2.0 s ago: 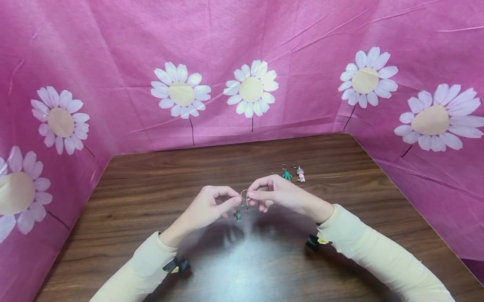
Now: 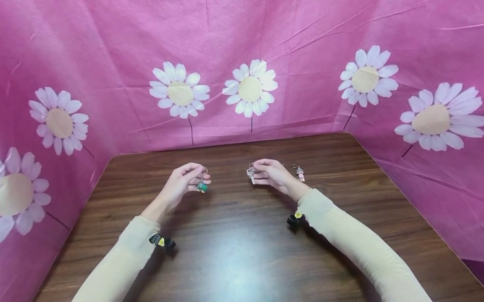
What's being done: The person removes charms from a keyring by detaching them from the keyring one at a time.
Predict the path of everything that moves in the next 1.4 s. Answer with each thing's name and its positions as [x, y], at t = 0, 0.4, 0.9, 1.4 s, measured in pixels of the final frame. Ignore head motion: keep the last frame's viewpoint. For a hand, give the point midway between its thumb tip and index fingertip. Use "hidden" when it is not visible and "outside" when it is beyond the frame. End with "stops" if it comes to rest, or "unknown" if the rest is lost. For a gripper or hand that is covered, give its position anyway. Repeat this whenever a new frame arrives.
green figure charm: [203, 185] [195, 188] [191, 187] [191, 187]
keyring with silver keys: [251, 173] [249, 177] [245, 182] [247, 180]
left hand: [207, 170] [200, 173] [194, 175] [192, 176]
right hand: [258, 166] [255, 170] [251, 176] [250, 173]

